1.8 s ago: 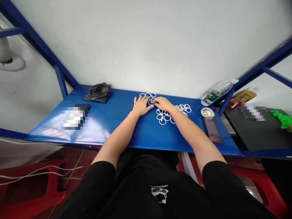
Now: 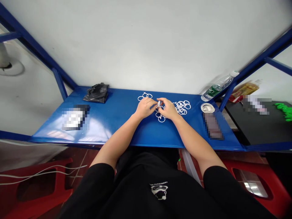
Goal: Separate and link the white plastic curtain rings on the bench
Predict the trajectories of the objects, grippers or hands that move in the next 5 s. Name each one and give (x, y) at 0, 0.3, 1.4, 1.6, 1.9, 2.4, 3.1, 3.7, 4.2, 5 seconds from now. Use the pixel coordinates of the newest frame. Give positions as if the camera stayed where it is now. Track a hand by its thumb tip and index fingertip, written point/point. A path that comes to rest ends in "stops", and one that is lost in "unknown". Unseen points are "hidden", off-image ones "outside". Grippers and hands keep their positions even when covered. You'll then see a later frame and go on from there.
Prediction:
white plastic curtain ring: (141, 99) (141, 99) (141, 99) (141, 99) (141, 99) (141, 98) (141, 100) (156, 103) stops
left hand: (157, 104)/(157, 104) (157, 105)/(157, 106) (157, 104)/(157, 105) (157, 103)/(157, 104) (157, 104)/(158, 104) (143, 97)/(143, 94) (143, 101)/(142, 102) (156, 104)/(156, 105) stops
right hand: (159, 108)/(156, 100) (158, 108)/(155, 102) (158, 104)/(157, 106) (159, 104)/(157, 105) (160, 103)/(158, 104) (163, 102)/(161, 102) (158, 106)/(158, 107) (157, 105)/(155, 103) stops

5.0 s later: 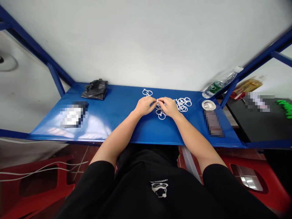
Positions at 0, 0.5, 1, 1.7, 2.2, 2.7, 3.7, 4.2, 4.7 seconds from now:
white plastic curtain ring: hidden hidden hidden hidden (148, 99) (157, 100) (157, 100) stops
left hand: (157, 102)/(156, 103) (157, 103)/(156, 104) (157, 102)/(156, 103) (157, 100)/(157, 100) (151, 102)/(147, 102) (159, 103)/(155, 103) (158, 102)/(156, 102) (158, 102)/(158, 101) (158, 102)/(158, 103)

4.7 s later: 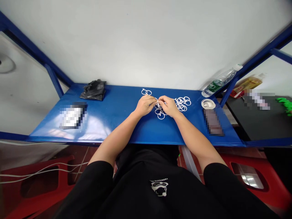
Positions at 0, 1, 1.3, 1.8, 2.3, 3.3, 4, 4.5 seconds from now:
white plastic curtain ring: (149, 93) (150, 94) (149, 97) (150, 99) (157, 97) (156, 101) (159, 100) hidden
left hand: (157, 102)/(157, 102) (155, 102)/(154, 98) (150, 100)/(150, 95) (148, 99)/(147, 100) (153, 98)/(154, 98) (155, 102)/(156, 103) (156, 101)/(154, 100) (147, 99)/(146, 101)
right hand: (158, 101)/(158, 102) (153, 108)/(152, 100) (154, 107)/(153, 102) (155, 106)/(154, 102) (157, 101)/(156, 92) (158, 102)/(155, 100) (158, 100)/(156, 96) (161, 102)/(157, 101)

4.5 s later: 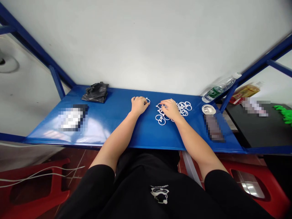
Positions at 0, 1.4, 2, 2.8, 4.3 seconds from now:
pile of white curtain rings: (179, 110) (179, 110) (173, 113) (163, 111) (155, 100)
white plastic curtain ring: (147, 102) (158, 107) hidden hidden hidden
left hand: (149, 103)/(147, 105) (157, 106)/(158, 106) (165, 126)/(165, 105) (161, 126)/(158, 103) (154, 107)/(153, 100)
right hand: (162, 106)/(158, 106) (159, 105)/(157, 106) (177, 102)/(182, 94) (167, 125)/(170, 105) (155, 109)/(156, 98)

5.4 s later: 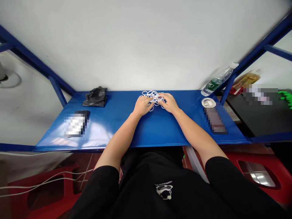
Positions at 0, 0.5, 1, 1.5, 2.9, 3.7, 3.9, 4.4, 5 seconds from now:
white plastic curtain ring: (154, 99) (153, 100) (152, 101) (154, 102) (151, 115) (159, 111) (159, 115) (159, 117) (159, 117)
white plastic curtain ring: hidden hidden hidden hidden hidden (162, 92) (161, 94) (155, 101) (156, 103)
left hand: (154, 102)/(154, 99) (151, 99)/(154, 97) (151, 101)/(152, 100) (150, 102)/(153, 100) (151, 112)/(153, 113) (158, 110)/(156, 110) (158, 113)/(156, 113) (155, 102)/(154, 104) (156, 105)/(156, 107)
right hand: (157, 101)/(157, 93) (154, 105)/(152, 95) (154, 105)/(151, 100) (155, 103)/(153, 103) (155, 106)/(154, 105) (163, 96)/(161, 93) (163, 95)/(162, 93) (156, 102)/(154, 101) (160, 104)/(156, 106)

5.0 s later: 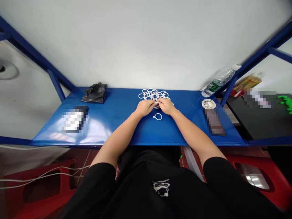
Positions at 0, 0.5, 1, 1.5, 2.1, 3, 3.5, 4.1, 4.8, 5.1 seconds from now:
white plastic curtain ring: (156, 102) (155, 99) (158, 111) (161, 113) stops
white plastic curtain ring: hidden hidden hidden (155, 103) (156, 100) (156, 102) (156, 103) (151, 112) stops
white plastic curtain ring: hidden hidden hidden hidden hidden hidden hidden (149, 103) (154, 103) (155, 105)
left hand: (156, 104)/(156, 106) (153, 99)/(150, 103) (160, 113)/(155, 112) (155, 106)/(154, 107) (154, 103)/(154, 105) (155, 104)/(155, 105) (154, 103)/(153, 105) (149, 102)/(148, 102) (152, 102)/(152, 103) (155, 103)/(154, 103)
right hand: (160, 104)/(156, 105) (157, 106)/(154, 104) (157, 103)/(156, 102) (158, 104)/(156, 104) (158, 100)/(155, 98) (160, 103)/(156, 102) (158, 103)/(154, 102) (155, 111)/(152, 114) (156, 103)/(153, 100) (157, 104)/(155, 103)

